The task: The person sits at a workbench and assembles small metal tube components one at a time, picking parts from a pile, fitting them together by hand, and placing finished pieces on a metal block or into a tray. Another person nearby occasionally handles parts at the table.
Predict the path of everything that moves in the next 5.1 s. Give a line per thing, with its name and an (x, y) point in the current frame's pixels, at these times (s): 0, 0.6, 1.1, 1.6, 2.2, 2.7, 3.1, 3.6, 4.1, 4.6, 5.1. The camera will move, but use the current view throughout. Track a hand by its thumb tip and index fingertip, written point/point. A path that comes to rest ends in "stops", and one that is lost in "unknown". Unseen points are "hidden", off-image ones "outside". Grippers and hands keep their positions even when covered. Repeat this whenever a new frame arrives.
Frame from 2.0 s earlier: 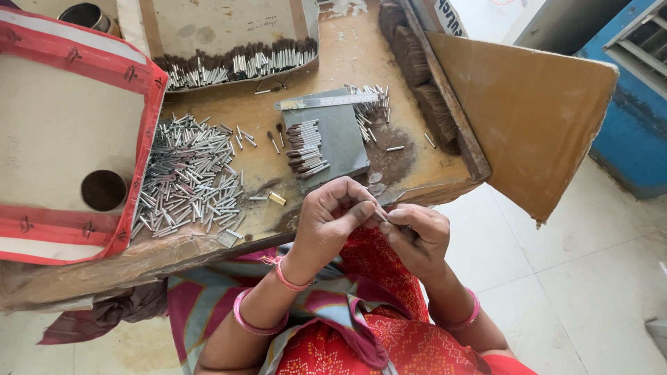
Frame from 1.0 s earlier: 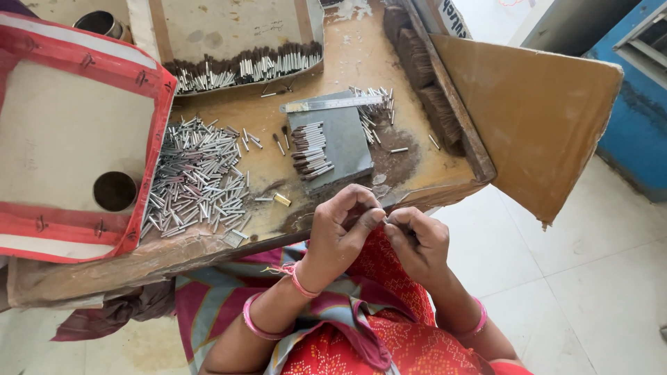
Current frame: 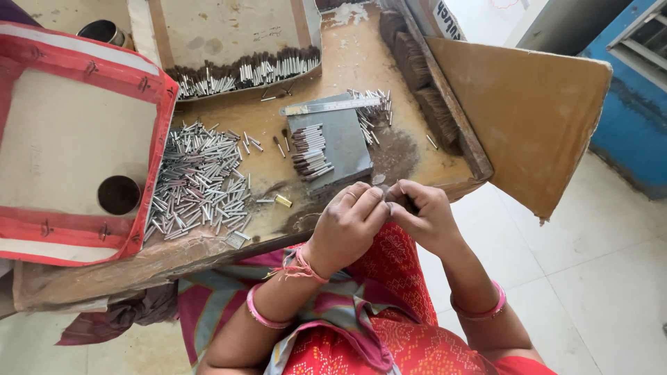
small metal tube with bristles: (387, 203) (387, 204) (368, 201) (365, 209) (376, 220) (375, 220) (377, 226) (375, 226) (316, 165) hidden hidden
small metal tube with bristles: (362, 191) (362, 191) (362, 191) (362, 191) (362, 191) (362, 191) (362, 191) (362, 191) (365, 196) (375, 205) (368, 208)
left hand: (382, 218)/(384, 204) (378, 205)/(378, 203) (354, 190)/(352, 189) (348, 192)/(346, 190) (369, 219)/(371, 216) (366, 213)/(367, 209) (374, 223)/(371, 219) (372, 222)/(366, 219) (321, 166)/(315, 160) (371, 206)/(369, 203) (362, 204)/(361, 201)
right hand: (390, 204)/(392, 201) (407, 188)/(400, 171) (376, 203)/(368, 183) (381, 217)/(372, 203) (372, 232)/(378, 224) (381, 226)/(388, 225) (381, 237)/(386, 232) (382, 228)/(386, 225) (377, 197)/(375, 187) (382, 210)/(385, 204) (388, 217)/(374, 195)

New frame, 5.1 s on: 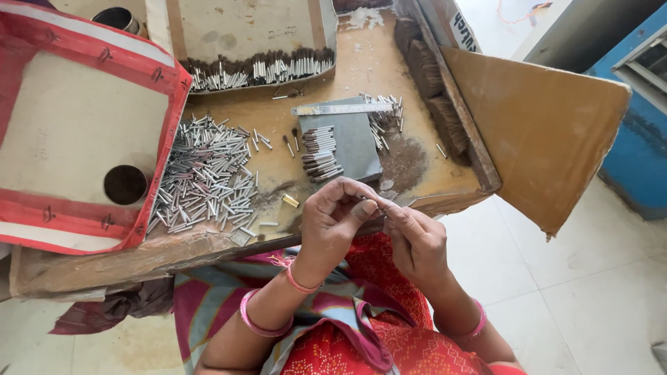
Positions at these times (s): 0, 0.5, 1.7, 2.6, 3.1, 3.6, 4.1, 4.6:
small metal tube with bristles: (378, 207) (375, 210) (387, 223) (386, 223) (339, 167) hidden hidden hidden
small metal tube with bristles: hidden hidden hidden hidden (392, 132) (397, 162) (387, 166) (377, 185)
left hand: (371, 203)/(370, 200) (366, 204)/(363, 199) (381, 219)/(380, 215) (382, 221)/(378, 215) (335, 169)/(334, 164) (371, 170)/(368, 158) (374, 158)/(375, 158) (368, 176)/(368, 175)
right hand: (396, 218)/(384, 195) (391, 224)/(384, 204) (390, 233)/(394, 231) (387, 229)/(391, 227) (392, 137)/(397, 136) (400, 167)/(406, 162) (405, 183)/(394, 166) (395, 200)/(387, 179)

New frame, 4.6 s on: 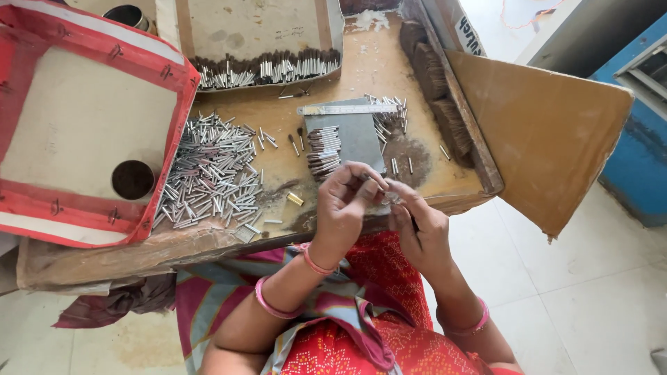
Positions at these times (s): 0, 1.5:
small metal tube with bristles: (382, 189) (401, 220)
left hand: (373, 180)/(374, 178) (397, 222)/(395, 217)
right hand: (399, 204)/(392, 183) (399, 231)/(405, 228)

